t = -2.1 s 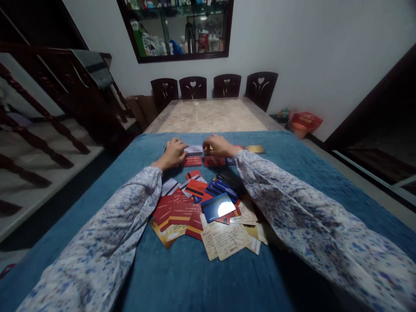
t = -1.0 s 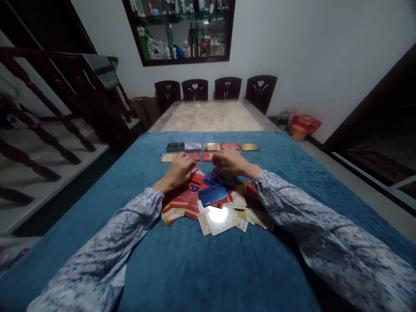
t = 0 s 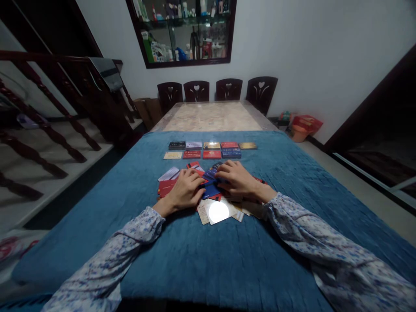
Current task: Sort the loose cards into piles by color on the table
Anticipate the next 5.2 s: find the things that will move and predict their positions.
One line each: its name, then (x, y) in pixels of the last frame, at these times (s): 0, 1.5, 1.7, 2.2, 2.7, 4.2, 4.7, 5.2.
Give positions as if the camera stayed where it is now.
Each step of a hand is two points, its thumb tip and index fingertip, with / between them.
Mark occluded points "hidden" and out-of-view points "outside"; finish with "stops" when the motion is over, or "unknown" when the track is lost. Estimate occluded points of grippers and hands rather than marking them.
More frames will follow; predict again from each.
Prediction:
blue card: (211, 189) (211, 176) stops
left hand: (204, 190)/(205, 186) (200, 180)/(203, 181) (199, 178)/(204, 177) (198, 179)/(203, 178) (199, 178)/(204, 176) (196, 174)/(200, 171) (198, 177)/(204, 166) (198, 179)/(205, 167)
right hand: (218, 185)/(213, 179) (219, 177)/(214, 178) (220, 176)/(216, 178) (219, 178)/(217, 179) (220, 170)/(218, 170) (217, 172)/(212, 172) (219, 171)/(213, 169) (220, 176)/(213, 168)

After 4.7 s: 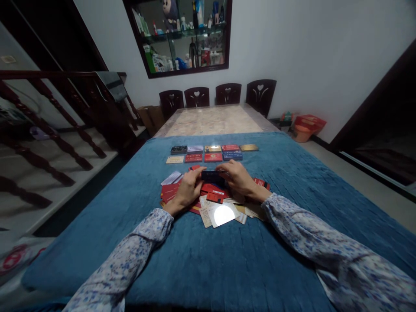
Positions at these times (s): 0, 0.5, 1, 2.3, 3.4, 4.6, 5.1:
blue card: (210, 176) (211, 176) (212, 176) (219, 171) (231, 154) stops
left hand: (200, 181)/(206, 169) (200, 182)/(207, 170) (201, 183)/(206, 169) (211, 179)/(214, 169) (223, 161)/(225, 154) stops
right hand: (221, 174)/(215, 172) (222, 179)/(215, 171) (221, 182)/(215, 169) (228, 179)/(222, 167) (240, 161)/(237, 153) stops

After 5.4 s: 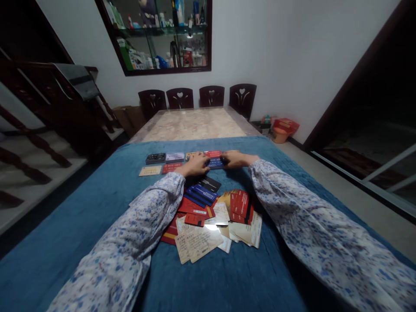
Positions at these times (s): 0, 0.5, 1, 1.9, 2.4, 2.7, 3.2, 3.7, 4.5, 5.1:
left hand: (208, 169)/(210, 163) (205, 169)/(209, 164) (200, 181)/(207, 174) (198, 188)/(205, 184) (200, 185)/(203, 186) (201, 183)/(200, 188) (199, 184)/(202, 188) (196, 180)/(200, 183) (196, 180)/(202, 180) (200, 181)/(205, 179)
right hand: (224, 167)/(220, 162) (228, 166)/(223, 159) (224, 176)/(222, 173) (213, 192)/(213, 186) (216, 187)/(217, 190) (216, 189)/(216, 188) (215, 188)/(216, 189) (221, 185)/(217, 185) (219, 179)/(217, 179) (216, 174)/(212, 172)

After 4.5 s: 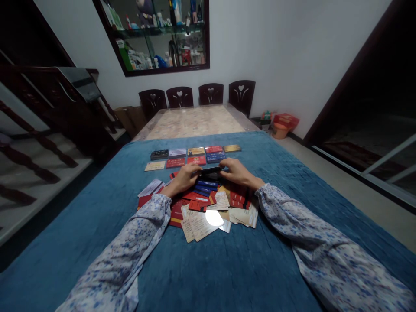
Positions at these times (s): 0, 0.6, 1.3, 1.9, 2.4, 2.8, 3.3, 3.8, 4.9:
black card: (210, 172) (210, 169) (209, 170) (209, 171) (207, 170) (207, 169) (207, 169) (207, 169) (191, 168)
left hand: (198, 173)/(204, 173) (202, 174)/(206, 172) (201, 165)/(204, 164) (197, 168)/(201, 166) (196, 171)/(202, 165) (198, 175)/(202, 163) (198, 175)/(202, 162) (200, 177)/(202, 162) (182, 176)/(187, 165)
right hand: (219, 172)/(218, 171) (216, 167)/(213, 165) (214, 170)/(209, 166) (216, 169)/(211, 167) (217, 171)/(210, 164) (217, 174)/(209, 162) (216, 176)/(212, 161) (217, 176)/(212, 162) (199, 175)/(196, 163)

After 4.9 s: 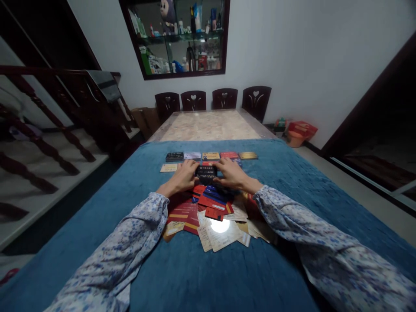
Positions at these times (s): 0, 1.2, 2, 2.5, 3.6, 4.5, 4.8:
black card: (206, 172) (175, 157) (175, 157) (175, 157) hidden (175, 155) (175, 155)
left hand: (196, 179)/(202, 168) (168, 163)/(172, 156) (169, 161)/(172, 157) (169, 161)/(173, 156) (183, 158)/(184, 161) (211, 179)/(215, 178) (217, 187)/(220, 181)
right hand: (214, 180)/(211, 167) (182, 162)/(182, 155) (181, 161)/(182, 156) (181, 161)/(182, 157) (199, 155)/(196, 157) (232, 176)/(230, 176) (231, 187)/(229, 180)

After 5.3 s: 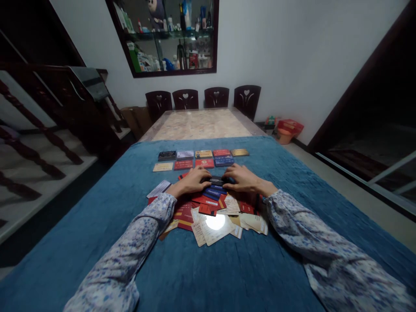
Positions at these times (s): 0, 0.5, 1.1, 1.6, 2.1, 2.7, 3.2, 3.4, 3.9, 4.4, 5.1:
black card: (217, 181) (216, 179) (218, 173) (218, 168) (218, 172) stops
left hand: (210, 184)/(213, 180) (207, 177)/(212, 176) (207, 175)/(211, 175) (208, 175)/(212, 173) (207, 171)/(211, 169) (209, 168)/(213, 169) (203, 171)/(206, 172) (203, 173)/(206, 175) (204, 174)/(209, 170) (203, 175)/(210, 168) (204, 175)/(210, 164)
right hand: (223, 186)/(221, 181) (222, 179)/(222, 179) (228, 176)/(225, 176) (226, 167)/(226, 168) (224, 168)/(221, 166) (222, 176)/(220, 175) (224, 169)/(222, 168) (224, 169)/(221, 169) (224, 172)/(221, 169) (227, 174)/(222, 167) (226, 177)/(220, 164)

